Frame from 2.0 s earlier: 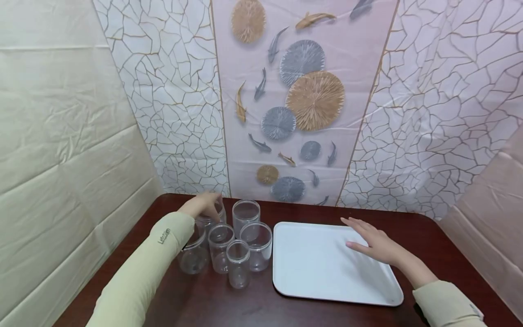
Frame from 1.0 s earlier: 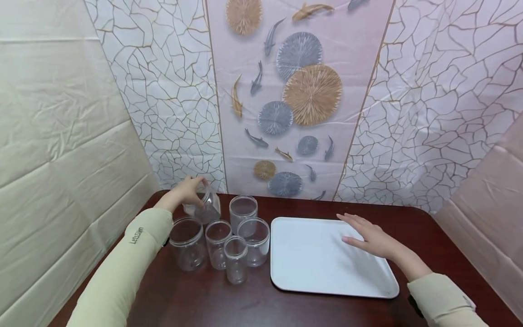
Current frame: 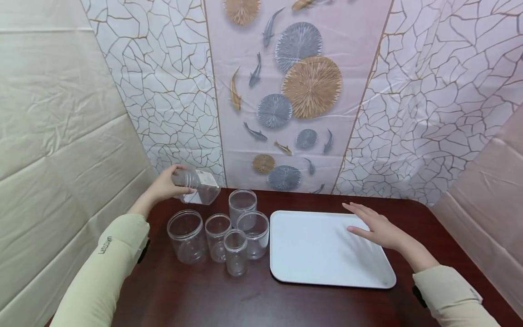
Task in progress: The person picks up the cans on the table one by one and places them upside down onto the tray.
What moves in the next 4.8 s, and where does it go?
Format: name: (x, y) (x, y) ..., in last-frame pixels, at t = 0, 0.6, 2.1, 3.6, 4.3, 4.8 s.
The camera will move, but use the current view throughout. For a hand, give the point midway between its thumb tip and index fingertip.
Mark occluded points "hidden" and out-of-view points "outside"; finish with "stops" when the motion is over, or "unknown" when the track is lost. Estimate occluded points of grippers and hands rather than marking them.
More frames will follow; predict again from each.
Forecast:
clear square plastic jar with label: (199, 186) (203, 182) (243, 183) (288, 215) (296, 219) (300, 220)
left hand: (196, 179) (200, 175) (233, 178) (273, 209) (281, 214) (286, 215)
right hand: (349, 216) (350, 213) (343, 201) (326, 201) (323, 202) (321, 202)

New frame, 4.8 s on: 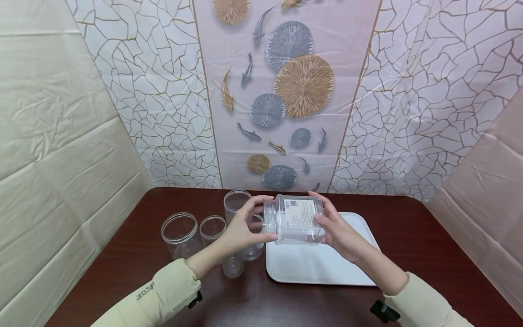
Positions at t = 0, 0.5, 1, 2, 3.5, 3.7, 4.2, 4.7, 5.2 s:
clear square plastic jar with label: (294, 220) (295, 220) (296, 221) (304, 223) (333, 217) (336, 216) (338, 214) (335, 209) (334, 208)
left hand: (280, 215) (281, 216) (282, 219) (272, 224) (219, 223) (214, 221) (204, 221) stops
right hand: (315, 201) (314, 204) (315, 204) (321, 207) (352, 202) (354, 201) (356, 198) (352, 194) (343, 191)

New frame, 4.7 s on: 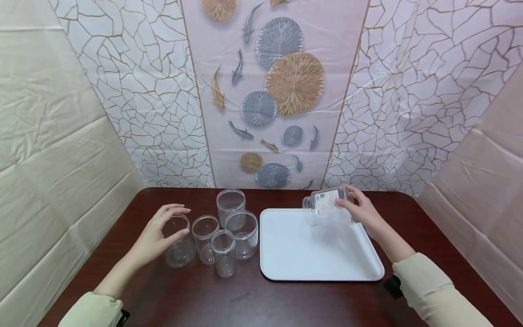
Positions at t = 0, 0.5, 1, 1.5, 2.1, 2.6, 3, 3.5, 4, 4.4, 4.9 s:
clear square plastic jar with label: (328, 206) (326, 205) (334, 205) (340, 206) (345, 210) stops
right hand: (344, 191) (335, 188) (337, 187) (337, 188) (341, 193) (341, 193) (341, 194) (340, 192) (340, 186) (336, 178) (331, 169)

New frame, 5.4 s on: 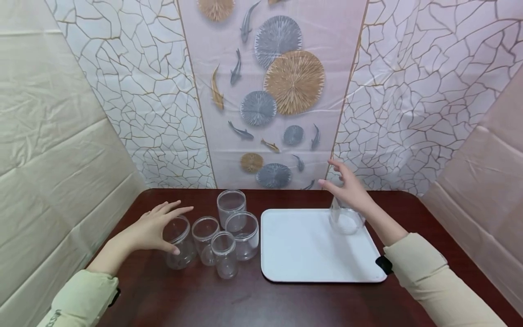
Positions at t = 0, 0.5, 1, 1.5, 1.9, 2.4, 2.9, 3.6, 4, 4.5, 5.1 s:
clear round plastic jar: (178, 243) (178, 243) (178, 243) (178, 243) (177, 243) (171, 236) (168, 224) (165, 206) (167, 197) (175, 194) (190, 193)
left hand: (192, 228) (192, 230) (191, 233) (192, 237) (190, 239) (180, 231) (174, 217) (165, 203) (166, 197) (172, 192) (186, 191)
right hand: (328, 170) (334, 177) (331, 184) (326, 187) stops

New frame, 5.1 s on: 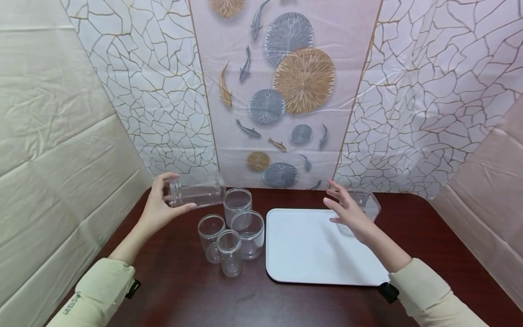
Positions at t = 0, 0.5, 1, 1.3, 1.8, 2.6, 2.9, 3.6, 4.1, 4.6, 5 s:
clear round plastic jar: (197, 191) (218, 187) (236, 193) (245, 196) (258, 203) (278, 208) (282, 209) (288, 213) stops
left hand: (193, 189) (213, 186) (228, 193) (237, 195) (250, 200) (268, 205) (272, 206) (278, 213) stops
right hand: (332, 188) (327, 189) (321, 189) (317, 190) (315, 189) (314, 187) (313, 186) (307, 192) (308, 201) stops

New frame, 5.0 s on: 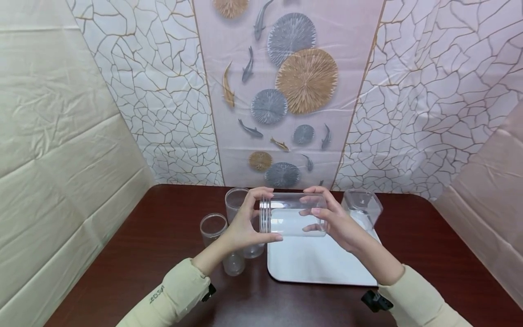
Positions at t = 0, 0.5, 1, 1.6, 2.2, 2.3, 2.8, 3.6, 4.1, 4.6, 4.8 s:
clear round plastic jar: (293, 214) (295, 214) (296, 216) (302, 217) (318, 214) (321, 215) (332, 218) (352, 220) (365, 221) (372, 224) (375, 226)
left hand: (281, 215) (280, 215) (277, 213) (266, 214) (254, 216) (252, 216) (238, 216) (228, 217) (219, 218) (207, 221) (205, 222)
right hand: (311, 200) (312, 200) (312, 200) (317, 202) (334, 201) (337, 201) (347, 203) (365, 206) (376, 208) (379, 213) (380, 217)

